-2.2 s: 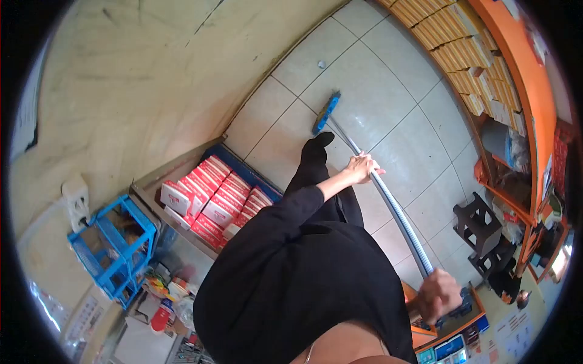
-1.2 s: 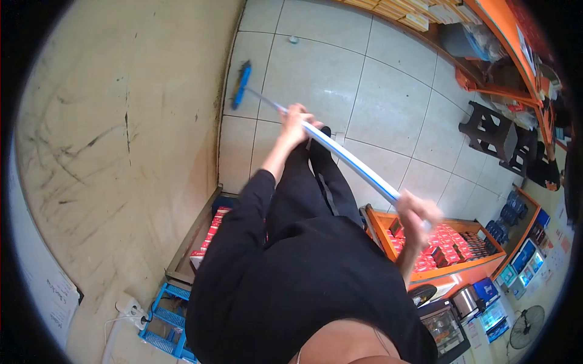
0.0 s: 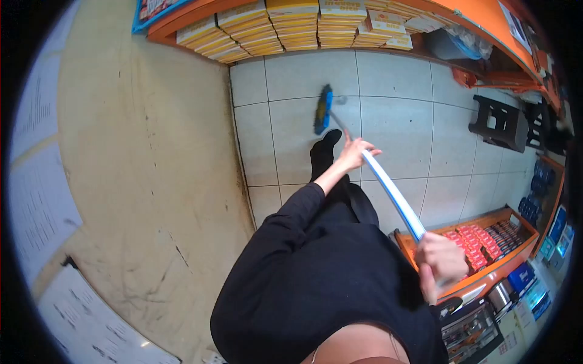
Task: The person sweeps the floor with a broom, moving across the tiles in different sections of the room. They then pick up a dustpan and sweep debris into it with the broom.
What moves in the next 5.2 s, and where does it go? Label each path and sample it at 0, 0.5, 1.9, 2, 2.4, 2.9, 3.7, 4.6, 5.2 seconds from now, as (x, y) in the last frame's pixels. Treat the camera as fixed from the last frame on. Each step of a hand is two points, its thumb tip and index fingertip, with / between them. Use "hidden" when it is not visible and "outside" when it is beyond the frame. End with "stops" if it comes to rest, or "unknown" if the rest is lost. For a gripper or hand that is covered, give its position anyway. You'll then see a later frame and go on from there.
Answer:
blue broom with long handle: (372, 164) (315, 89) (482, 114) (460, 107) (448, 113) (438, 141) (422, 189) (412, 218) (465, 249)
small greenish plastic scrap: (342, 100) (431, 137) stops
left hand: (379, 153)/(372, 153) (308, 86)/(306, 86) (465, 115)/(460, 116) (431, 102)/(429, 102) (422, 110)/(418, 110) (409, 128)/(404, 130) (406, 167)/(399, 169) (393, 193)/(387, 193) (460, 226)/(452, 225)
right hand: (423, 264)/(436, 273) (380, 120)/(386, 132) (562, 165)/(559, 172) (535, 140)/(533, 147) (519, 136)/(517, 138) (517, 170)/(516, 172) (502, 231)/(501, 230) (463, 248)/(464, 249) (508, 295)/(508, 291)

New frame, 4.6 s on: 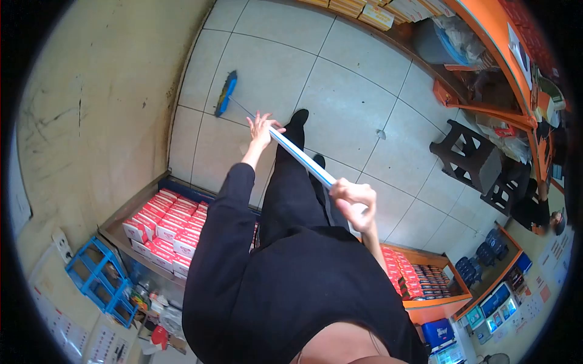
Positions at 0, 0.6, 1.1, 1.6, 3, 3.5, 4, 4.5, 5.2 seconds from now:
blue broom with long handle: (284, 143) (354, 223) (237, 207) (235, 245) (321, 251) (343, 267) (374, 277) (341, 256) (435, 275)
small white square scrap: (242, 149) (242, 149) (242, 149) (242, 149) (284, 197) (368, 243) stops
left hand: (286, 127)/(280, 126) (363, 199)/(352, 196) (246, 180)/(243, 178) (263, 221)/(261, 218) (331, 219)/(324, 218) (342, 236)/(334, 234) (384, 250)/(377, 247) (329, 227)/(324, 221) (430, 249)/(426, 247)
right hand: (340, 201)/(341, 204) (418, 342)/(419, 334) (253, 259)/(259, 263) (280, 357)/(295, 349) (355, 323)/(358, 326) (388, 327)/(391, 326) (379, 353)/(384, 352) (387, 296)/(387, 297) (474, 316)/(473, 312)

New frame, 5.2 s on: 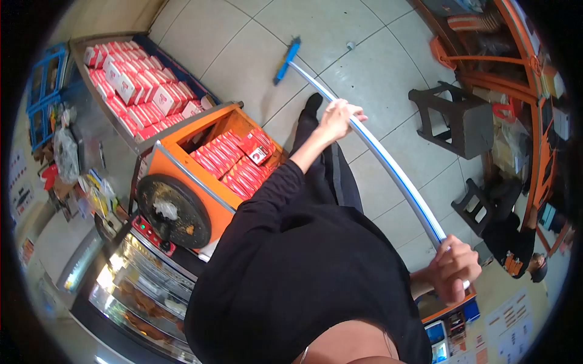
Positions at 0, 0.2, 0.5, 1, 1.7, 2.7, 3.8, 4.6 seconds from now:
blue broom with long handle: (360, 129) (304, 120) (318, 132) (347, 136) (388, 135) (457, 79) outside outside
orange long-handled dustpan: (474, 58) (474, 58) (474, 58) (474, 58) (474, 58) (474, 58) (476, 66) (404, 165)
left hand: (365, 117)/(359, 115) (298, 99)/(299, 102) (323, 114)/(318, 115) (351, 118)/(342, 120) (389, 135)/(382, 132) (417, 67)/(414, 67) outside outside
right hand: (455, 282)/(451, 277) (379, 202)/(378, 203) (373, 214)/(377, 217) (442, 261)/(441, 256) (449, 306)/(448, 301) (551, 208)/(541, 175) (518, 66)/(519, 69) (446, 200)/(455, 191)

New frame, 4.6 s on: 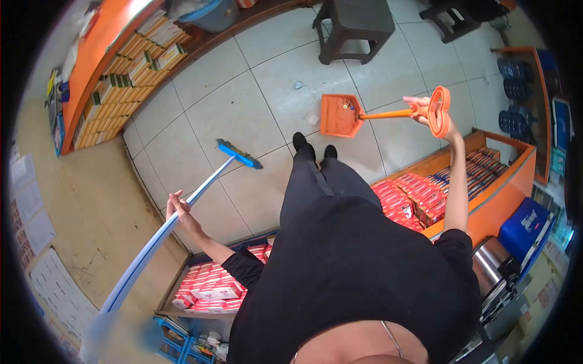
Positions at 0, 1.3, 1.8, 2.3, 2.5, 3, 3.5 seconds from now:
blue broom with long handle: (182, 209) (222, 191) (331, 162) (216, 103) (260, 95) (311, 123) (384, 213)
orange long-handled dustpan: (383, 115) (393, 151) stops
left hand: (170, 192)/(181, 190) (237, 163)/(241, 162) (307, 149)/(311, 144) (229, 100)/(224, 97) (277, 103)/(273, 102) (313, 127)/(314, 123) (377, 199)/(379, 197)
right hand: (413, 116)/(408, 99) (438, 176)/(440, 161) (448, 237)/(438, 189) (227, 126)/(233, 123) (273, 114)/(285, 119) (343, 174)/(349, 188) (405, 275)/(410, 286)

